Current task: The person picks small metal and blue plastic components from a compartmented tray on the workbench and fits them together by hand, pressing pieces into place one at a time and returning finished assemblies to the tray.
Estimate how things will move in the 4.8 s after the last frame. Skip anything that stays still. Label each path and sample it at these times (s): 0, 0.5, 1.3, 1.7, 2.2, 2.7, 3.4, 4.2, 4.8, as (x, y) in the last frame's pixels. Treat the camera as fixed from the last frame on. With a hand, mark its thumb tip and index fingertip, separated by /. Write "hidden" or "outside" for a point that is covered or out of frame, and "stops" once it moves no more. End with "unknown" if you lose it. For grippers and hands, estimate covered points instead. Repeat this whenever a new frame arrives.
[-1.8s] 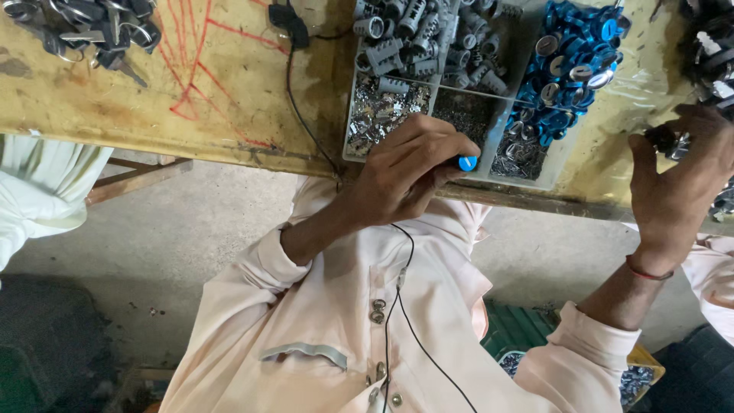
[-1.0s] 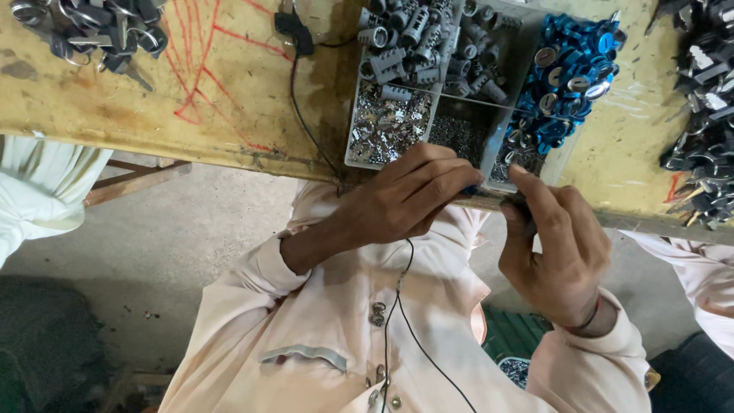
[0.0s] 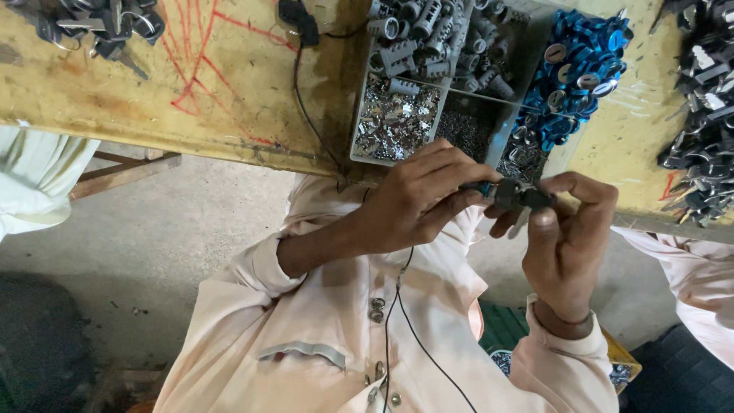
lock cylinder with blue cap: (479, 189) (481, 198) hidden hidden (617, 160) stops
black-headed keys on a ring: (522, 196) (522, 205) (569, 163) (600, 136) stops
tiny metal lock shutter: hidden hidden hidden hidden hidden hidden (430, 159) (478, 172) (467, 200)
left hand: (479, 198)/(491, 175) (480, 212)/(498, 188) (445, 184)/(455, 160) (393, 141)/(395, 138) (399, 150)/(400, 141) (391, 148)/(402, 136) (420, 166)/(427, 149) (459, 183)/(469, 164) (456, 204)/(462, 204)
right hand: (544, 206)/(552, 193) (528, 214)/(561, 203) (717, 154)/(684, 165) (561, 149)/(558, 139) (460, 154)/(467, 145) (469, 146)/(477, 138) (476, 155)/(479, 153) (486, 172)/(486, 171) (476, 201)/(489, 169)

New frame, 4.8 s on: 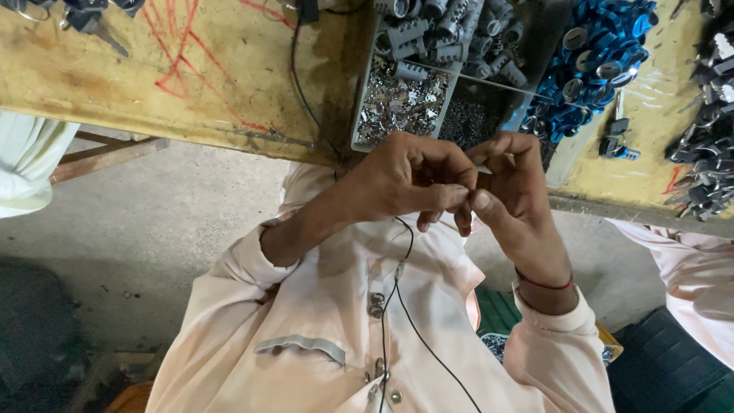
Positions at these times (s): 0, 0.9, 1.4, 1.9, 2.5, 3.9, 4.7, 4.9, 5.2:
tiny metal lock shutter: (471, 193) (500, 171) (499, 182) (490, 187) (472, 182) (484, 168) (475, 162) (479, 158) (477, 156)
left hand: (460, 197)/(465, 197) (491, 169)/(497, 163) (486, 184)/(491, 178) (484, 197)/(483, 191) (462, 182)/(466, 177) (470, 171)/(476, 167) (463, 168)/(458, 162) stops
right hand: (481, 194)/(496, 161) (501, 168)/(511, 173) (511, 185)/(507, 185) (502, 187)/(503, 190) (538, 166)/(556, 164) (536, 52)/(540, 36) (499, 162)/(494, 141) (505, 154)/(490, 132) (498, 152)/(499, 145)

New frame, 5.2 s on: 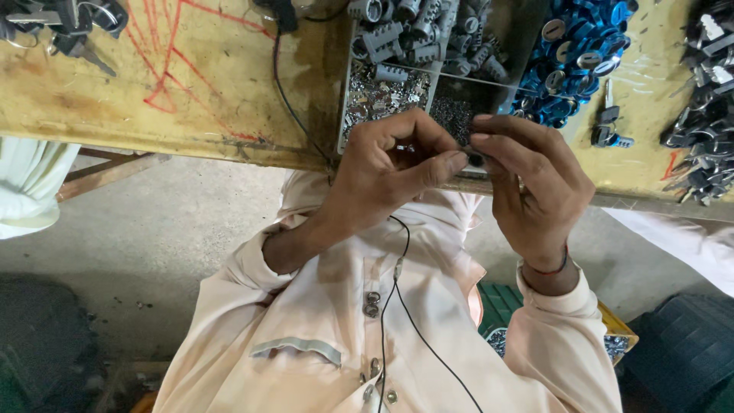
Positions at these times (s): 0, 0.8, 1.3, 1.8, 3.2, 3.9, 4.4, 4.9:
grey slotted lock cylinder: (475, 159) (475, 168) (479, 170) (480, 174) hidden (471, 181) (472, 192) (453, 161)
round blue lock cap: hidden hidden hidden hidden (547, 81) (482, 181) (481, 193) (464, 161)
left hand: (456, 164)/(446, 161) (459, 169)/(455, 165) (459, 167)/(453, 165) (469, 177)/(460, 170) (452, 176)/(453, 169) (458, 197)/(459, 192) (471, 198)/(490, 174) (453, 164)/(468, 143)
right hand: (487, 147)/(486, 141) (491, 160)/(491, 151) (490, 162)/(496, 155) (495, 163)/(497, 160) (554, 98)/(557, 90) (489, 182)/(493, 172) (491, 192)/(500, 158) (664, 154)/(654, 151)

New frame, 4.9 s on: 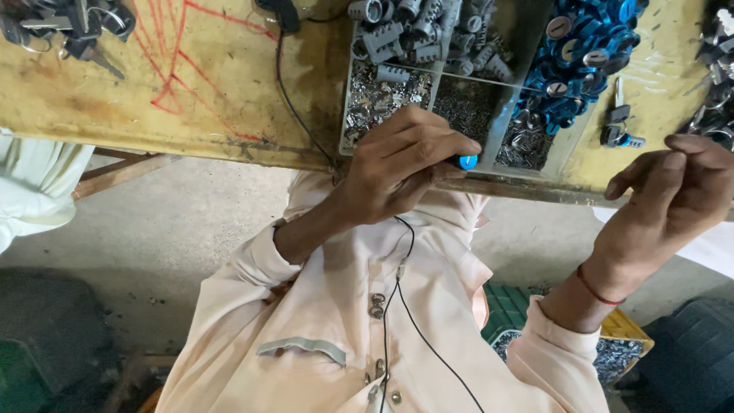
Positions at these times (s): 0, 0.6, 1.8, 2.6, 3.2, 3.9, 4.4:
lock cylinder with blue cap: (632, 141) hidden hidden hidden hidden (559, 268) hidden
black-headed keys on a ring: (616, 118) (616, 118) (614, 191) (505, 197) (508, 205) (529, 248) hidden
grey slotted lock cylinder: (456, 162) (433, 161) (483, 180) (480, 191) (478, 198) (496, 242) hidden
round blue lock cap: (468, 162) (444, 163) (494, 181) (494, 193) (495, 201) (512, 245) hidden
left hand: (457, 164)/(471, 143) (436, 165)/(448, 144) (480, 189)/(498, 164) (467, 208)/(488, 185) (486, 214)/(497, 177) (445, 152)/(456, 135) (394, 138)/(389, 132)
right hand: (678, 154)/(667, 151) (621, 148)/(621, 146) (644, 180)/(626, 183) (525, 198)/(518, 168) (503, 210)/(510, 160) (554, 261)/(516, 230) (454, 147)/(465, 141)

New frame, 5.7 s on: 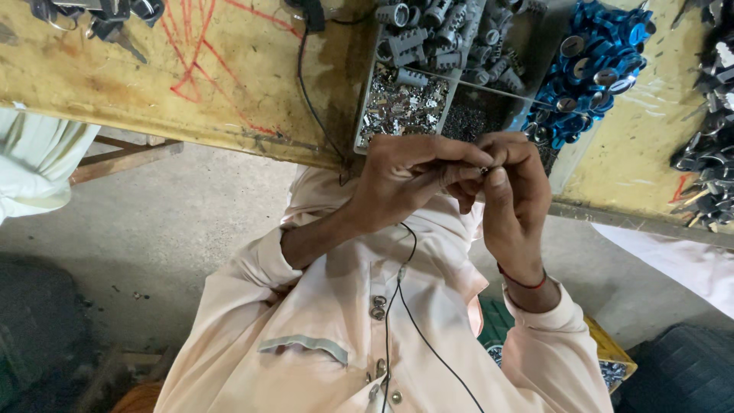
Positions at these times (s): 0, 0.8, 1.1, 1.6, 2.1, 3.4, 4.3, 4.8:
tiny metal lock shutter: (485, 170) (480, 164) (482, 167) (483, 176) (485, 176) (481, 173) (484, 176) (460, 148)
left hand: (470, 170)/(483, 159) (474, 169)/(476, 158) (472, 171)/(475, 159) (476, 180)/(477, 169) (477, 183)/(478, 170) (474, 177)/(474, 166) (477, 182)/(478, 168) (450, 150)/(457, 143)
right hand: (498, 171)/(488, 169) (514, 165)/(521, 158) (529, 162)/(538, 159) (531, 163)/(542, 160) (530, 163)/(544, 161) (532, 159)/(543, 162) (557, 151)/(567, 156) (573, 160)/(570, 168)

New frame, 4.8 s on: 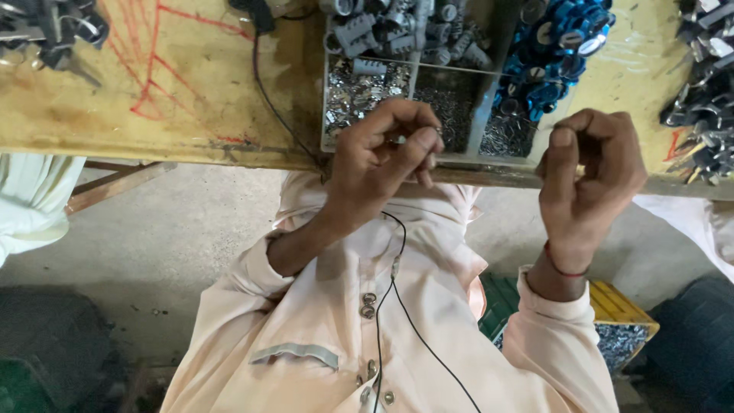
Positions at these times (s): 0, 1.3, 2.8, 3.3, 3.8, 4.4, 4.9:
grey slotted lock cylinder: hidden hidden (508, 111) (486, 148) (467, 162) (475, 164) hidden
tiny metal lock shutter: (438, 131) (446, 163) (465, 168) (458, 170) (456, 162) hidden hidden
left hand: (427, 135)/(434, 126) (443, 172)/(453, 162) (453, 169)/(461, 163) (448, 171)/(452, 170) (448, 167)/(442, 164) (475, 189)/(465, 153) (457, 170)/(462, 151)
right hand: (557, 128)/(555, 137) (463, 166)/(463, 161) (513, 121)/(532, 106) (474, 154)/(484, 136) (479, 153)/(478, 142) (470, 160)/(480, 149) (526, 127)/(535, 126)

